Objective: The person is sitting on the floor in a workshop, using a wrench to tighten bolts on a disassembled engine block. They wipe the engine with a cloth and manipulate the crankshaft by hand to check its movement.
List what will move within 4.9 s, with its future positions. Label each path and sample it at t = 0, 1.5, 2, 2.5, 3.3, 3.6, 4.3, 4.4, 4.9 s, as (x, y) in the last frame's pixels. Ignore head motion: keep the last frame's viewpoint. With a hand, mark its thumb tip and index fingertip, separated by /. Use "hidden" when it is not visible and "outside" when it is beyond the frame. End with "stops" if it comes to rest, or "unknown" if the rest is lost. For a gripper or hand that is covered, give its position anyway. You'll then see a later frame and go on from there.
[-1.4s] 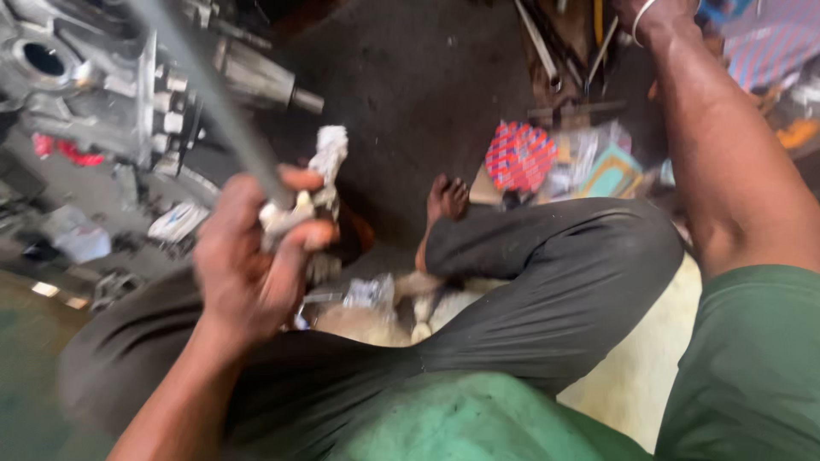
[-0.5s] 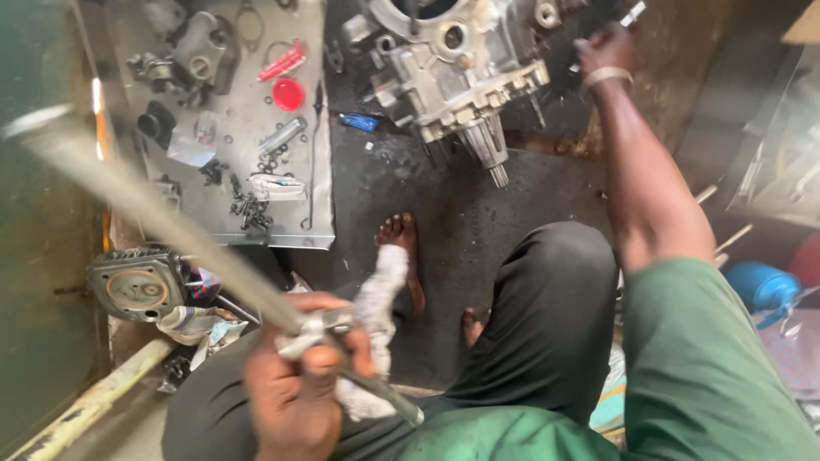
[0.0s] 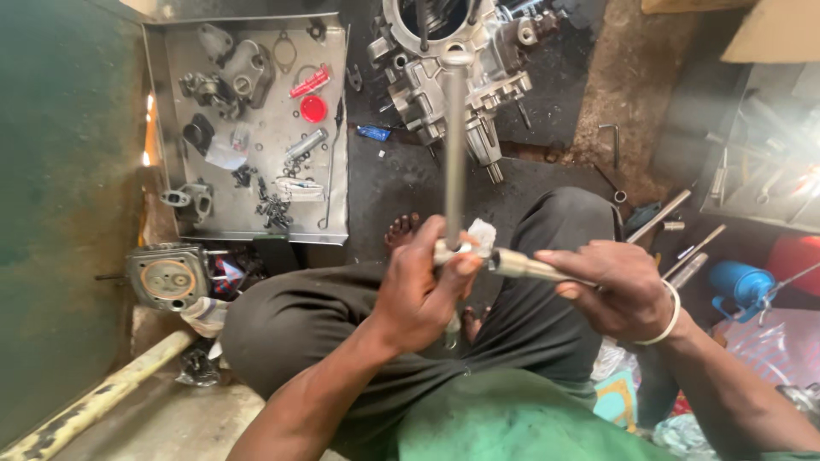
long steel socket wrench handle: (455, 154) (588, 237) (585, 177) (583, 178) (567, 178) (580, 173) (570, 171) (567, 169) (554, 176)
steel socket with extension: (538, 269) (430, 209) (470, 145) (470, 136) (447, 130) (463, 125) (460, 121) (464, 122) (458, 118)
dirty white cloth: (478, 238) (489, 281) (531, 195) (536, 183) (511, 173) (514, 167) (506, 162) (503, 160) (516, 122)
left hand: (476, 256)/(468, 252) (469, 232)/(467, 234) (502, 150)/(512, 166) (508, 151)/(521, 167) (478, 138)/(499, 166) (487, 133)/(505, 162) (454, 130)/(476, 164) (457, 126)/(479, 160) (453, 93)/(468, 109)
right hand: (561, 282)/(553, 247) (691, 233)/(674, 204) (630, 189)/(635, 184) (633, 181)/(624, 159) (618, 190)/(618, 180) (651, 156)/(687, 149) (625, 164)/(686, 150) (614, 183)/(673, 145) (572, 148)/(584, 115)

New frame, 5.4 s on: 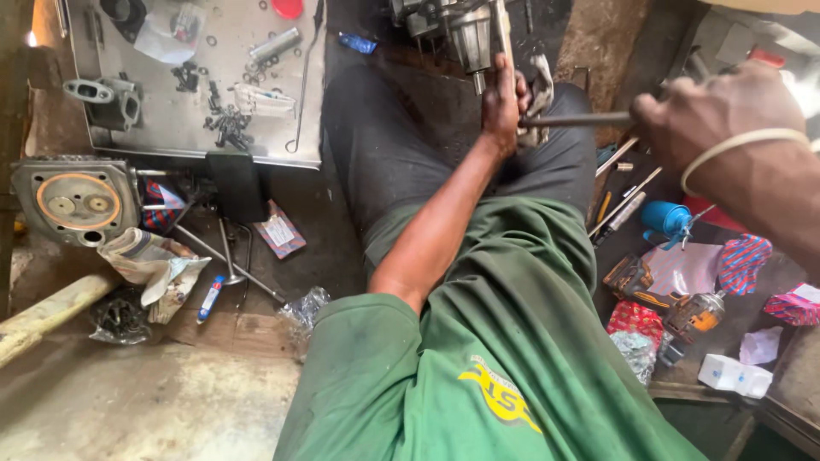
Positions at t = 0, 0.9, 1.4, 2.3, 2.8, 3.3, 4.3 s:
long steel socket wrench handle: (589, 120) (563, 106) (576, 79) (588, 142) (572, 109) (610, 57) (623, 4)
steel socket with extension: (504, 32) (467, 48) outside (495, 69) (517, 29) outside outside
dirty white cloth: (538, 92) (500, 96) (504, 69) (511, 122) (531, 89) (519, 58) (498, 31)
left hand: (498, 60)/(516, 89) (458, 52)/(474, 92) (470, 3)/(491, 24) (473, 72)/(490, 106) (488, 34)/(505, 72) outside/(503, 39) outside
right hand: (653, 128)/(664, 116) (620, 89)/(665, 92) (624, 70)/(662, 65) (681, 155)/(690, 148) (654, 120)/(662, 116) (708, 51)/(713, 25) outside

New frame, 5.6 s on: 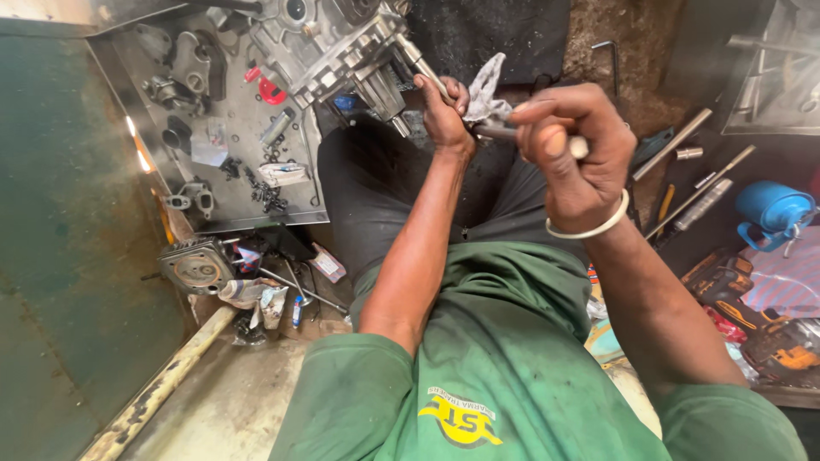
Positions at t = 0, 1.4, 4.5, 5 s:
long steel socket wrench handle: (515, 134) (593, 66) (552, 66) (496, 107)
steel socket with extension: (425, 70) (439, 58) (450, 49) (439, 44)
dirty white cloth: (486, 96) (493, 76) (502, 65) (504, 73)
left hand: (414, 78)/(451, 91) (429, 49)/(463, 65) (444, 48)/(471, 58) (437, 40)/(457, 59)
right hand: (542, 135)/(523, 117) outside/(715, 2) (594, 42)/(606, 41) (486, 126)/(485, 118)

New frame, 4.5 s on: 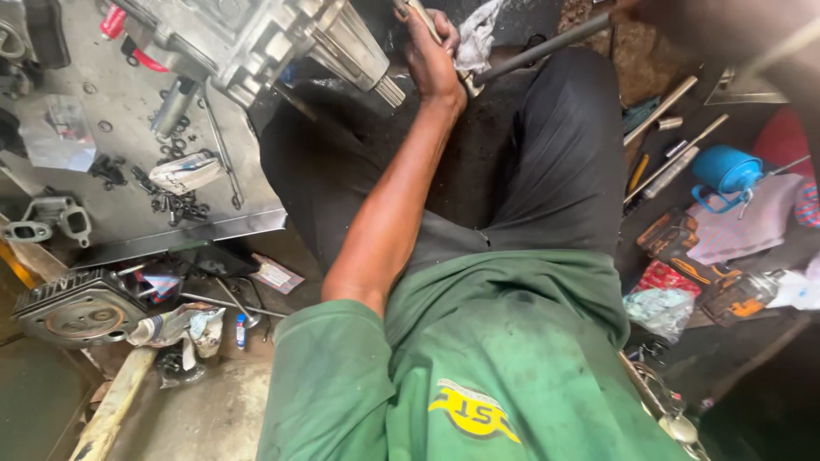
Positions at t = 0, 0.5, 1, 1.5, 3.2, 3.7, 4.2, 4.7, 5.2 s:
long steel socket wrench handle: (551, 46) (489, 97) (491, 114) (540, 53) (460, 130) (434, 113) (486, 28) (495, 36) (488, 16)
steel socket with extension: (425, 20) (412, 14) (398, 7) hidden hidden hidden hidden hidden (390, 45)
dirty white cloth: (477, 36) (473, 42) (468, 27) (469, 36) hidden hidden (440, 31) (455, 51) hidden
left hand: (406, 14)/(438, 26) outside/(417, 25) outside outside unknown
right hand: (625, 28)/(636, 26) (521, 147)/(521, 138) (507, 188)/(508, 160) (599, 0)/(614, 3) (510, 131)/(531, 120) (492, 111)/(495, 103) (550, 17)/(552, 10) (552, 20)/outside outside

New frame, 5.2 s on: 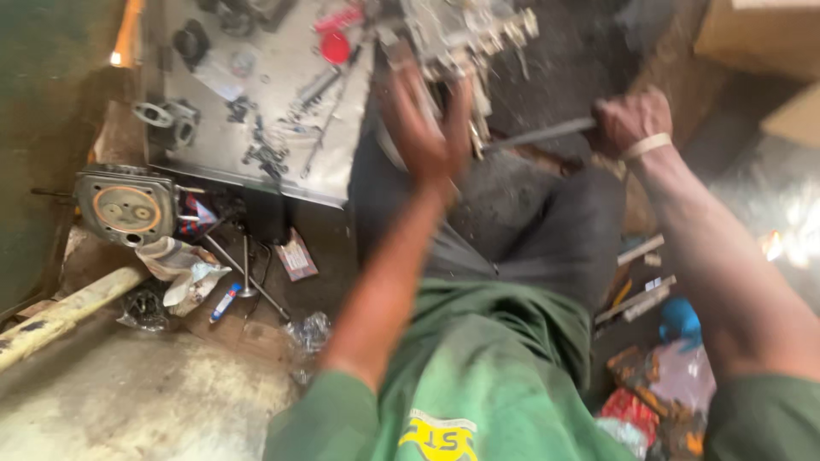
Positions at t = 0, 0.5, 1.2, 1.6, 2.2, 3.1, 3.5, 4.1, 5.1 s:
long steel socket wrench handle: (548, 132) (545, 141) (566, 122) (572, 156) (558, 149) (536, 161) (539, 157) (529, 158) (537, 164)
steel socket with extension: (477, 118) (481, 113) (487, 106) (487, 122) (461, 124) (446, 132) (449, 126) hidden (451, 130)
dirty white cloth: hidden hidden (499, 206) hidden hidden (505, 193) (508, 185) (493, 184) (497, 183)
silver engine block: (459, 26) (459, 36) (459, 52) stops
right hand: (588, 126)/(608, 127) (578, 125)/(604, 130) (609, 118)/(625, 113) (592, 163)/(607, 158) (569, 158)/(581, 152) (553, 163)/(561, 157) (554, 162)/(566, 156) (567, 163)/(595, 158) (564, 158)/(586, 150)

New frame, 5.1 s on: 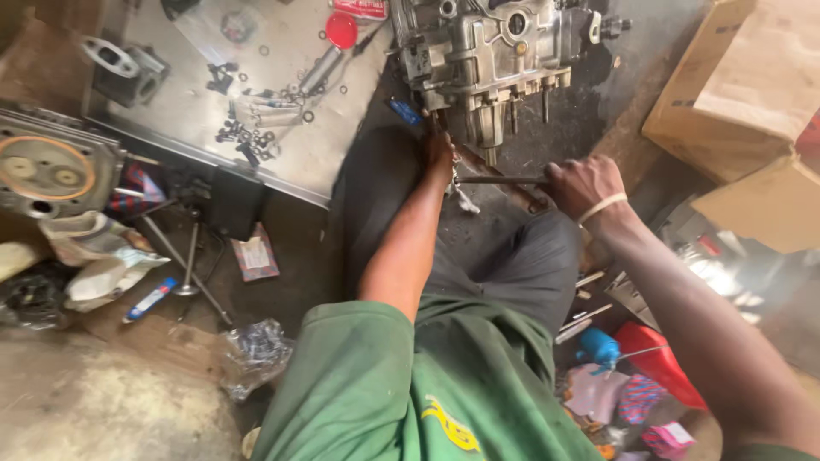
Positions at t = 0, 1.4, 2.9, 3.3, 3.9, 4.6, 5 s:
long steel socket wrench handle: (509, 181) (543, 192) (618, 239) (592, 326) (603, 396) hidden hidden
steel socket with extension: (437, 128) (454, 124) (498, 191) hidden hidden hidden hidden
dirty white cloth: (461, 192) (465, 172) (508, 260) (541, 297) (405, 239) (386, 226) (384, 221)
left hand: (434, 109)/(436, 122) (454, 104)/(466, 134) (487, 175)/(505, 207) (579, 282)/(556, 267) (408, 218)/(393, 217) (382, 199)/(367, 214) (378, 196)/(363, 212)
right hand: (542, 179)/(561, 177) (593, 204)/(609, 196) (644, 225)/(624, 224) (598, 332)/(595, 325) (581, 343)/(582, 336) (489, 155)/(538, 99) (476, 137)/(522, 80)

